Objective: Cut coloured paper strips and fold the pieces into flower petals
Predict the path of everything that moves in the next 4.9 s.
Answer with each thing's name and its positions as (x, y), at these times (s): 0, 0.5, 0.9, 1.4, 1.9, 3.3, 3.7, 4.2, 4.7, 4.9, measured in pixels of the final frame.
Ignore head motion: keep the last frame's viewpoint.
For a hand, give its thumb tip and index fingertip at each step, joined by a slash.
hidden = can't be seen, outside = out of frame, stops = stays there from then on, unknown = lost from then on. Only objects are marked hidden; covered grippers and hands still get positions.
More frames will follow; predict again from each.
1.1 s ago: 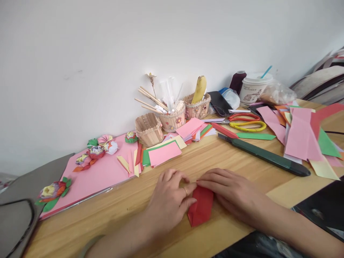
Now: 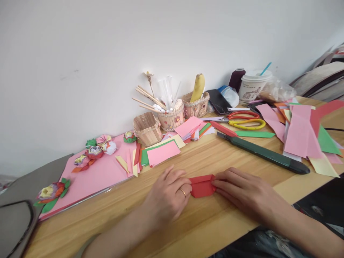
left hand: (190, 190)/(193, 190) (189, 187)/(192, 191) (189, 185)/(193, 191) (189, 183)/(192, 190) (188, 182)/(196, 177) (192, 203)/(198, 190) (191, 203)/(198, 190) (191, 203)/(198, 191) (204, 213)/(213, 199) (202, 213)/(210, 200)
right hand: (221, 188)/(212, 186) (215, 184)/(214, 188) (214, 181)/(214, 186) (210, 177)/(216, 182) (210, 174)/(214, 178) (214, 210)/(202, 184) (218, 206)/(210, 177) (218, 212)/(210, 179) (211, 188)/(205, 180) (212, 181)/(205, 182)

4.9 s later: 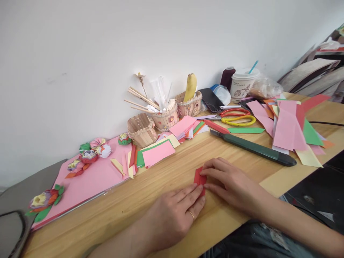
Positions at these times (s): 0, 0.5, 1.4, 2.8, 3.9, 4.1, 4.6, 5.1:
red folded paper petal: (200, 180) (200, 181) (200, 182) (200, 183) (203, 194) (203, 193) (205, 192) (201, 193)
left hand: (197, 210)/(205, 197) (195, 211)/(206, 197) (194, 211)/(204, 198) (196, 212)/(205, 197) (197, 195)/(198, 203) (191, 191)/(192, 200) (194, 193)/(201, 189) (194, 205)/(199, 190)
right hand: (206, 178)/(200, 179) (202, 172)/(205, 177) (203, 172)/(208, 178) (209, 188)/(194, 174) (218, 195)/(215, 201) (211, 187)/(215, 194) (212, 181)/(214, 188) (209, 219)/(200, 190)

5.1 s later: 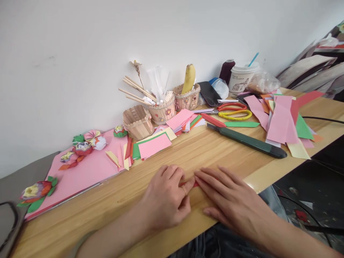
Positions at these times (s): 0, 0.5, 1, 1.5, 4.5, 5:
red folded paper petal: (196, 183) (195, 182) (192, 175) (111, 148) stops
left hand: (188, 194)/(194, 181) (186, 196)/(184, 186) (188, 196)/(181, 195) (191, 197)/(181, 197) unknown
right hand: (203, 207)/(195, 180) (216, 205)/(205, 177) (216, 176)/(203, 174) (144, 147)/(136, 144) (84, 198)/(74, 192) (87, 197)/(77, 191)

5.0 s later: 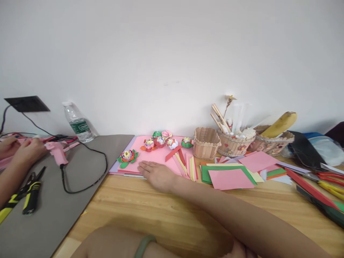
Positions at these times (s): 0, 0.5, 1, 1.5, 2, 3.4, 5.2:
pink paper piece: (258, 161) (258, 161) (258, 161) (258, 162) (243, 169) (254, 230) (259, 221)
small stack of pink, green and yellow paper: (230, 178) (228, 180) (227, 170) (233, 170) (237, 173) stops
right hand: (143, 184)/(138, 174) (209, 182)/(196, 168) (232, 174)/(225, 157) (275, 169)/(255, 165) (249, 173)/(245, 177) (272, 240)/(267, 247) (272, 215)/(269, 215)

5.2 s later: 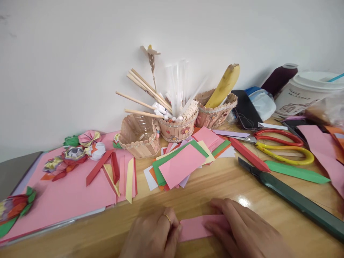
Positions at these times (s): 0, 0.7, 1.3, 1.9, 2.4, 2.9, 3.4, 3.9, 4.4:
pink paper piece: (202, 226) (205, 226) (200, 229) (199, 226) (201, 226) (200, 234) (201, 229) (191, 245) (221, 253)
left hand: (171, 224)/(173, 236) (195, 237)/(206, 229) (176, 256)/(181, 235) (158, 249)/(173, 237) outside/(187, 236) (161, 245)/(168, 222) outside/(200, 232) outside/(199, 252) outside
right hand: (213, 220)/(212, 210) (233, 231)/(225, 208) outside/(215, 237) outside/(215, 233) outside/(218, 234) outside/(224, 223) outside/(217, 249) outside outside

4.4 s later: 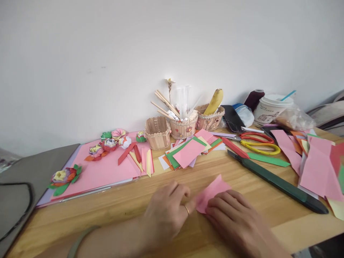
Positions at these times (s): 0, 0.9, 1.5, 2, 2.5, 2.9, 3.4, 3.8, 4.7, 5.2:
pink paper piece: (213, 195) (198, 188) (197, 188) (198, 186) (208, 188) (202, 184) (209, 212) (208, 213) (207, 213) (204, 202)
left hand: (192, 203)/(194, 205) (191, 222)/(195, 214) (189, 219)/(190, 226) (196, 215)/(196, 212) (188, 201)/(191, 197) (187, 203)/(192, 193) (190, 196)/(191, 194) (189, 195)/(191, 193) (185, 195)/(192, 189) (188, 195)/(191, 196)
right hand: (211, 214)/(207, 221) (205, 203)/(203, 211) (202, 197)/(204, 208) (204, 197)/(203, 206) (212, 218)/(205, 222) (209, 208)/(196, 197) (201, 184)/(205, 192) (202, 187)/(197, 191) (202, 195)/(195, 197) (216, 208)/(201, 202)

